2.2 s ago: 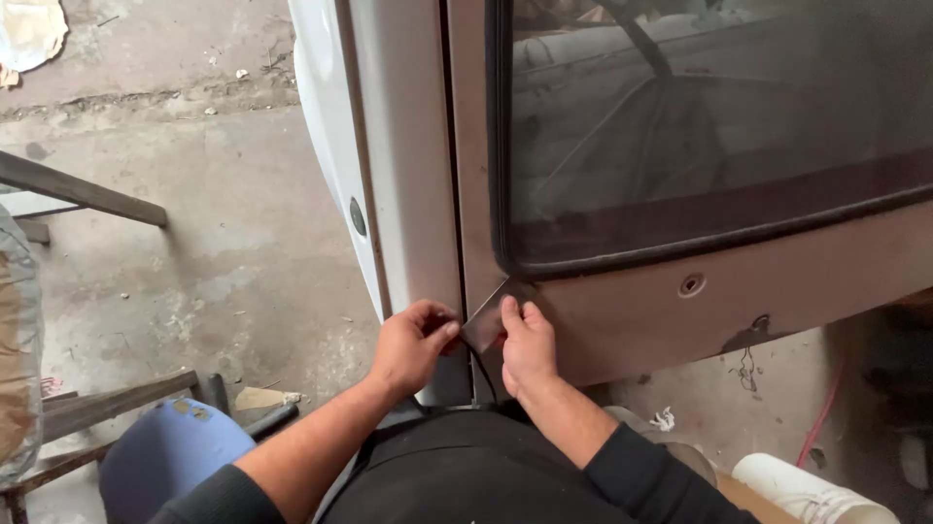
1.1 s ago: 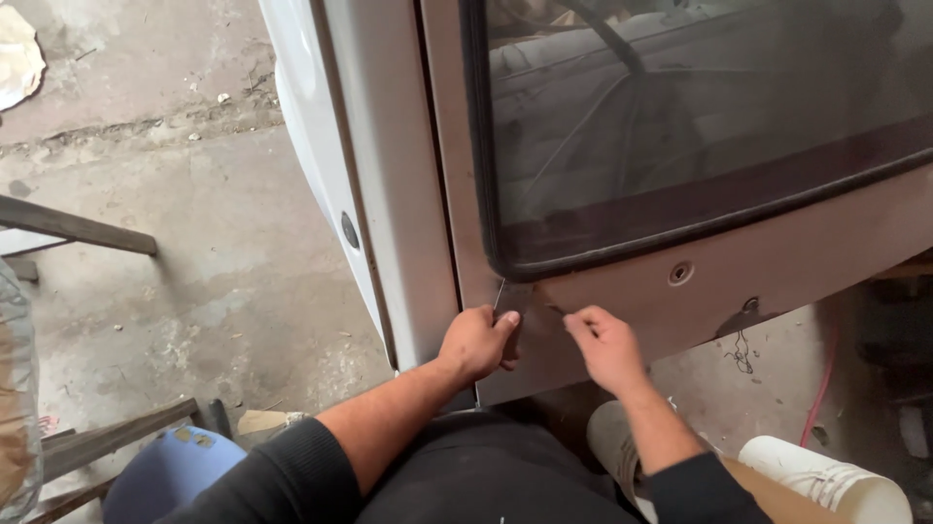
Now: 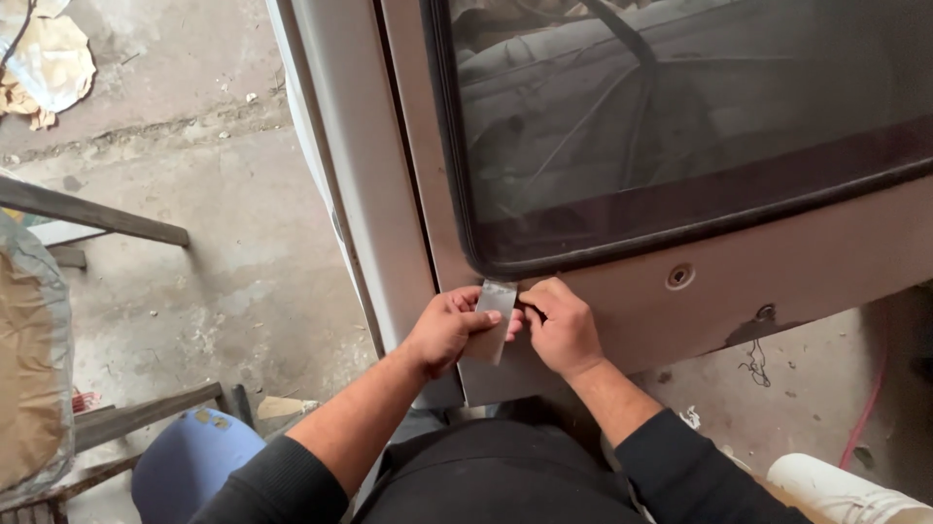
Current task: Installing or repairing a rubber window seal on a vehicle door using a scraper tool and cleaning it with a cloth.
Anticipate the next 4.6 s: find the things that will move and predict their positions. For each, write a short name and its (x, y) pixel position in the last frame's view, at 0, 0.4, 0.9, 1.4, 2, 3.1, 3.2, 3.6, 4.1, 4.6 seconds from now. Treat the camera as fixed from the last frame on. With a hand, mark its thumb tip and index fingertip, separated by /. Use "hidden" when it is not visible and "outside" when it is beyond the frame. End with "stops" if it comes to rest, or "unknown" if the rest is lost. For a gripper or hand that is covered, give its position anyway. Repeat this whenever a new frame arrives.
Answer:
flat metal scraper blade: (491, 320) (488, 321) (487, 322) (486, 319) (492, 323) (487, 329) (488, 329) (491, 331) (499, 322) (507, 354)
left hand: (497, 314)/(513, 301) (495, 313)/(510, 304) (492, 313)/(511, 300) (492, 311)/(509, 304) (499, 313)/(514, 304) (493, 302)/(505, 305) (494, 303)/(505, 310) (512, 308)/(513, 317) (520, 318)/(518, 321) (529, 349)/(528, 350)
right hand: (528, 307)/(523, 297) (517, 307)/(520, 298) (523, 290)/(534, 290) (523, 293)/(529, 293) (518, 296)/(544, 299) (518, 299)/(525, 301) (519, 300)/(526, 301) (515, 301)/(532, 299) (518, 307)/(534, 308) (513, 300)/(533, 315)

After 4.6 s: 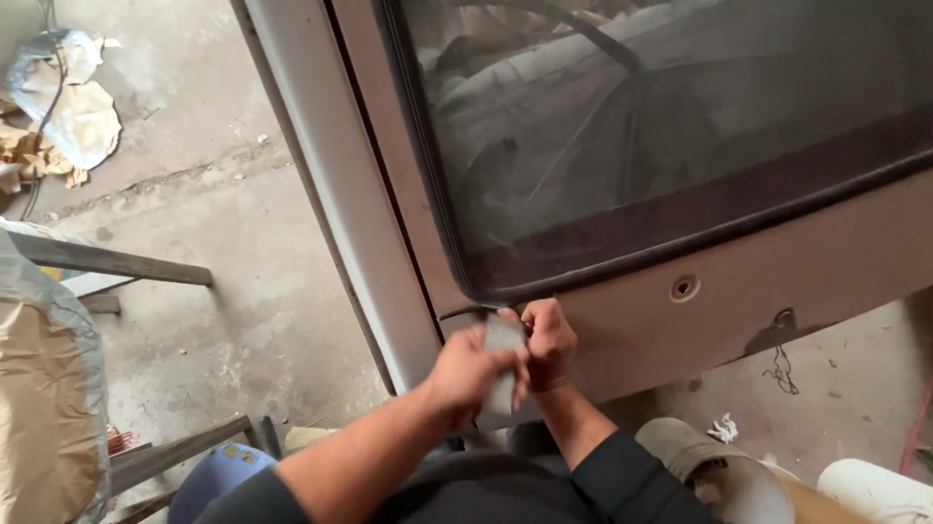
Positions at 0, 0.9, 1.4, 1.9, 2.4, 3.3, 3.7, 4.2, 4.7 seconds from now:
flat metal scraper blade: (501, 361) (440, 360) (397, 282) (440, 281) (454, 288) (453, 293) (458, 292) (463, 289) (455, 295)
thin black rubber cord: (522, 322) (499, 307) (507, 295) (479, 288) stops
left hand: (523, 354)/(522, 355) (446, 360)/(455, 365) (395, 291)/(383, 295) (432, 294)/(423, 299) (452, 299)/(445, 303) (462, 301)/(462, 308) (457, 304)/(454, 308) (467, 301)/(449, 304) (462, 307)/(468, 312)
right hand: (506, 306)/(527, 320) (488, 307)/(505, 304) (497, 322)/(488, 325) (493, 286)/(478, 299) (497, 286)/(484, 299) (496, 290)/(482, 302) (499, 291)/(486, 303) (494, 288)/(489, 295) (496, 288)/(481, 301)

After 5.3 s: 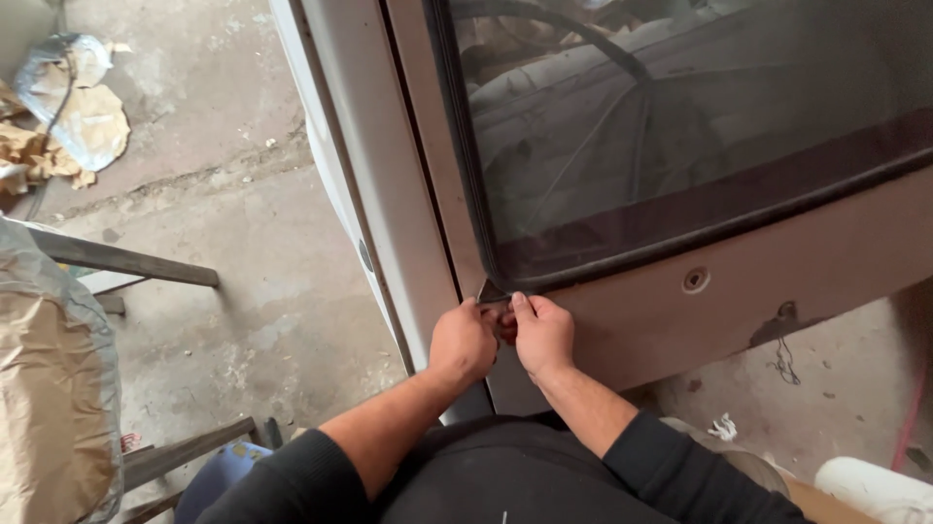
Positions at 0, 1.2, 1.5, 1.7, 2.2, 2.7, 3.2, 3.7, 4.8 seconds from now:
flat metal scraper blade: (490, 297) (482, 319) (479, 319) (478, 317) (474, 292) (484, 296) (486, 300) (495, 300) (497, 309)
thin black rubber cord: (506, 300) (513, 297) (512, 296) (516, 294) (513, 295) (520, 299) (519, 303) (524, 310) (529, 307)
left hand: (492, 310)/(480, 318) (490, 318)/(504, 311) (487, 316)/(494, 319) (488, 312)/(496, 314) (472, 303)/(476, 304) (480, 275)/(485, 287) (487, 295)/(482, 316) (495, 293)/(485, 306) (513, 320)/(483, 313)
right hand: (517, 293)/(504, 309) (511, 306)/(506, 310) (512, 306)/(505, 311) (513, 303)/(518, 316) (510, 304)/(521, 321) (513, 305)/(519, 324) (513, 308)/(518, 322) (519, 303)/(533, 300) (516, 308)/(532, 298)

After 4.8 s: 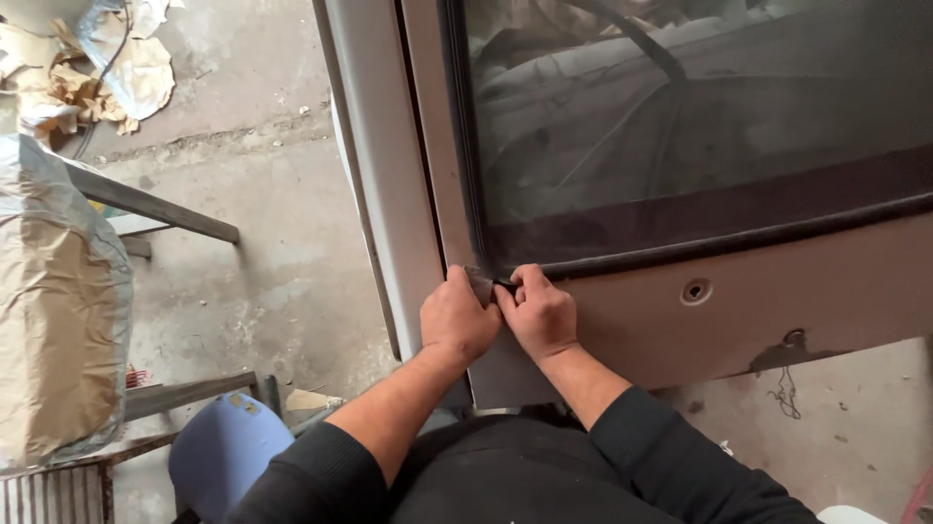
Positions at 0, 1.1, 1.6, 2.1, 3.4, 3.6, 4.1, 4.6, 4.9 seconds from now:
flat metal scraper blade: (480, 285) (474, 262) (440, 305) (508, 314) (571, 327) (504, 310) (469, 277) (456, 279) (446, 269)
thin black rubber cord: (506, 284) (583, 340) (496, 300) stops
left hand: (494, 298)/(465, 288) (466, 291)/(436, 293) (463, 310)/(444, 310) (480, 300)/(477, 288) (481, 295)/(493, 299) (488, 341)/(482, 326) (431, 249)/(447, 239) (434, 258)/(437, 249) (431, 247)/(442, 237)
right hand: (500, 288)/(517, 280) (508, 275)/(519, 295) (475, 343)/(473, 325) (524, 331)/(518, 318) (563, 274)/(554, 305) (510, 287)/(501, 298) (456, 290)/(480, 282) (441, 285)/(463, 278) (429, 274)/(461, 274)

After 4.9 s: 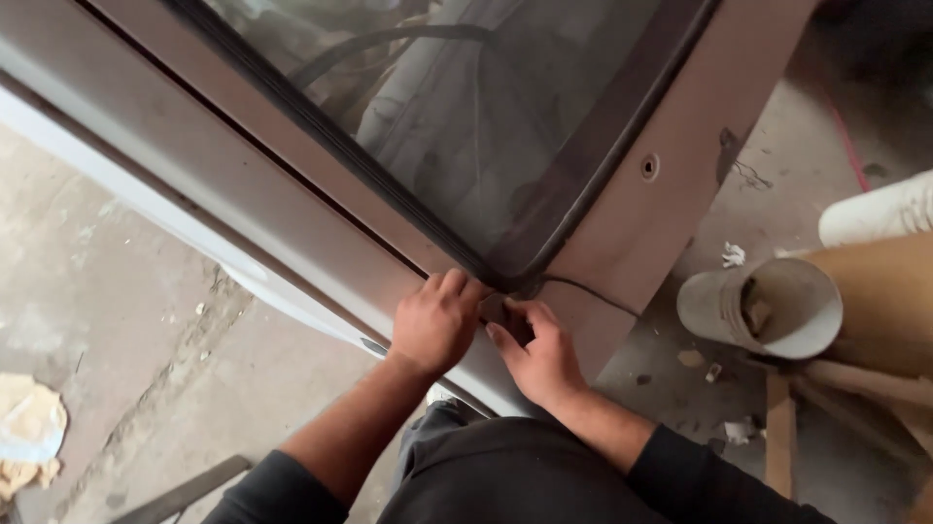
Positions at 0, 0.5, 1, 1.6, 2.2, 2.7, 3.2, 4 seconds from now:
flat metal scraper blade: (497, 311) (498, 313) (502, 316) (502, 322) (517, 332) (505, 319) (500, 312) (498, 322)
left hand: (476, 308)/(476, 293) (461, 321)/(460, 311) (475, 318)/(481, 286) (485, 303)/(484, 274) (484, 305)/(484, 276) (487, 302)/(475, 307) (483, 314)/(476, 308) (486, 307)/(477, 297)
right hand: (492, 328)/(509, 304) (492, 324)/(512, 299) (494, 331)/(510, 306) (496, 341)/(510, 322) (505, 350)/(520, 316) (501, 338)/(507, 307) (503, 323)/(509, 314) (488, 337)/(510, 308)

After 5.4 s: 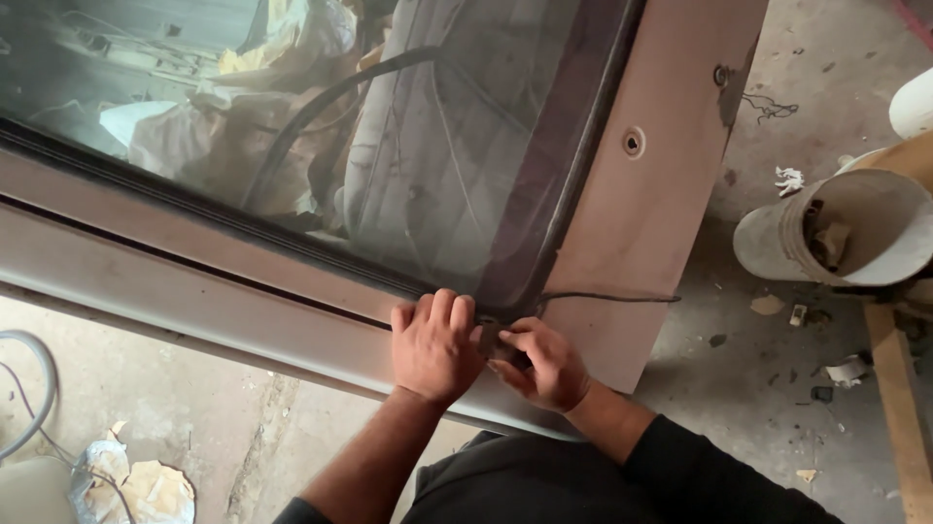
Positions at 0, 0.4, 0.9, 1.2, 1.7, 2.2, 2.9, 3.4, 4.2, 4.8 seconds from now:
flat metal scraper blade: (501, 342) (583, 291) (513, 346) (508, 340) (507, 329) (510, 321) (522, 320) (530, 314) (530, 314) (689, 374)
left hand: (480, 329)/(469, 311) (485, 321)/(472, 313) (470, 306)/(470, 308) (477, 302)/(480, 290) (460, 328)/(454, 320) (507, 396)/(500, 328) (514, 372)/(513, 325) (514, 389)/(517, 327) (524, 398)/(518, 327) (553, 373)/(501, 309)
right hand: (493, 363)/(508, 334) (561, 308)/(585, 259) (502, 366)/(511, 328) (491, 356)/(502, 317) (493, 345)/(507, 321) (520, 324)/(532, 320) (542, 311)/(531, 328) (563, 297)/(535, 310) (539, 315)/(543, 305) (670, 370)/(670, 361)

